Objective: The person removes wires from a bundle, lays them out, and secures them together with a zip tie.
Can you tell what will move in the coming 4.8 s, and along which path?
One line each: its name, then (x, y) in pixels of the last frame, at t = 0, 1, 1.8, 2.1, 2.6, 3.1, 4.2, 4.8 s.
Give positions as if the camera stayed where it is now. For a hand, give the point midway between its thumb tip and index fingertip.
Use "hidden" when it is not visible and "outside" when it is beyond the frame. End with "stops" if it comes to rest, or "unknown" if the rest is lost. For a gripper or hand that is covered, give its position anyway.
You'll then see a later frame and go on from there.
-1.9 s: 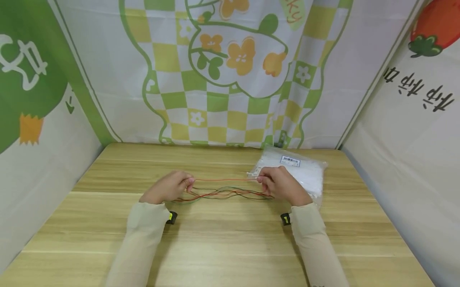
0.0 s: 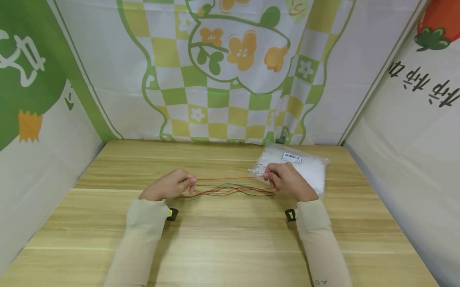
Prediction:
orange wire: (228, 178) (230, 181) (229, 188) hidden hidden hidden hidden hidden
left hand: (189, 186) (192, 185) (190, 180) (195, 181) (202, 184) (214, 189) (226, 198) (228, 193)
right hand: (260, 176) (257, 181) (257, 183) (258, 180) (249, 181) (238, 185) (218, 196) (218, 193)

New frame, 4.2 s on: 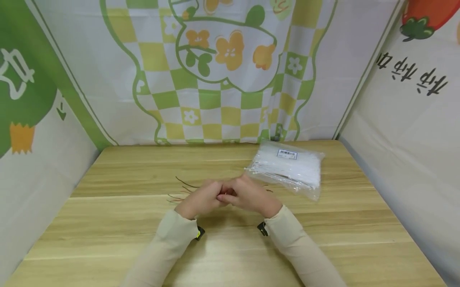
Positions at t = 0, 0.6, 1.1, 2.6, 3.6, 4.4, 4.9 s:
yellow wire: hidden hidden hidden (233, 185) (229, 160) (225, 171) (223, 176)
left hand: (222, 198) (224, 193) (224, 192) (214, 199) (214, 195) (192, 176) (183, 179)
right hand: (214, 196) (213, 193) (215, 191) (238, 182) (237, 176) (251, 169) (250, 178)

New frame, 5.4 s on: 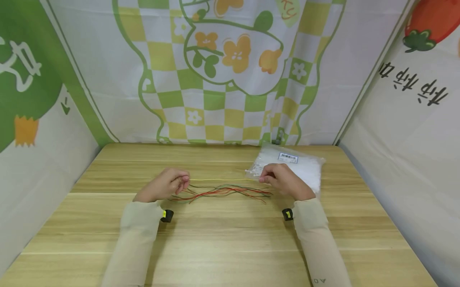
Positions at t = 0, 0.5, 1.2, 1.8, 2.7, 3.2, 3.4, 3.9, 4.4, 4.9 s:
left hand: (182, 182) (175, 179) (179, 183) (181, 185) (195, 186) (212, 192) (218, 193) (224, 191) (223, 192) (219, 191)
right hand: (254, 181) (250, 180) (250, 178) (247, 185) (241, 186) (225, 190) (217, 191) (214, 190) (225, 182) (233, 179)

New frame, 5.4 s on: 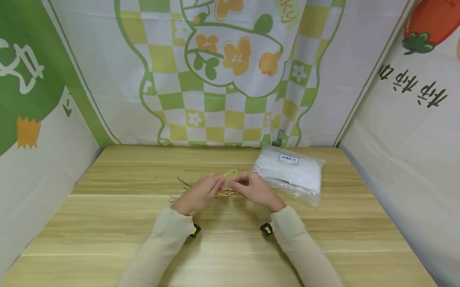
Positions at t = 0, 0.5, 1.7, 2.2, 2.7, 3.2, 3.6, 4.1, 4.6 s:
yellow wire: (233, 171) (229, 177) (223, 179) (223, 180) (223, 179) (223, 179) (222, 187) hidden hidden
left hand: (218, 184) (204, 184) (182, 180) (181, 180) (180, 180) (183, 184) (182, 188) (202, 187) (208, 194)
right hand: (223, 185) (239, 179) (248, 182) (251, 180) (254, 178) (250, 182) (247, 189) (248, 186) (252, 178)

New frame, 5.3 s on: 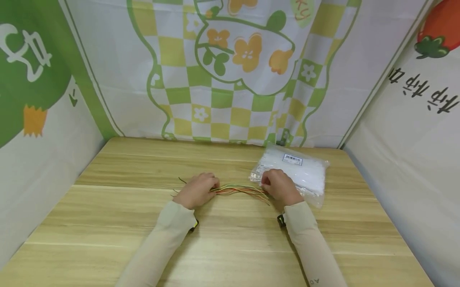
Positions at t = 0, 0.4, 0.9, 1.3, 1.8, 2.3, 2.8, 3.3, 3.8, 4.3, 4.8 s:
white zip tie: hidden hidden hidden (253, 170) (233, 202) (236, 232) (235, 227) (230, 213) (229, 202) (226, 198) (225, 197)
left hand: (212, 191) (212, 191) (212, 191) (211, 191) (211, 192) (211, 192) (211, 192) (211, 192) (211, 193) (207, 180) (212, 174)
right hand: (255, 185) (257, 176) (255, 174) (248, 180) (236, 223) (242, 255) (238, 247) (233, 234) (227, 223) (225, 218) (226, 218)

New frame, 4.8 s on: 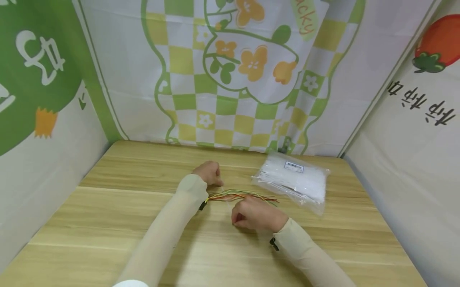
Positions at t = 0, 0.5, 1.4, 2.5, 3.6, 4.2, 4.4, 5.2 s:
white zip tie: (227, 202) (225, 202) (229, 190) (233, 191) stops
left hand: (215, 179) (217, 179) (226, 179) (227, 178) (227, 176) (229, 180) stops
right hand: (229, 223) (226, 216) (225, 179) (224, 179) (225, 179) (227, 178) (228, 177) (223, 178)

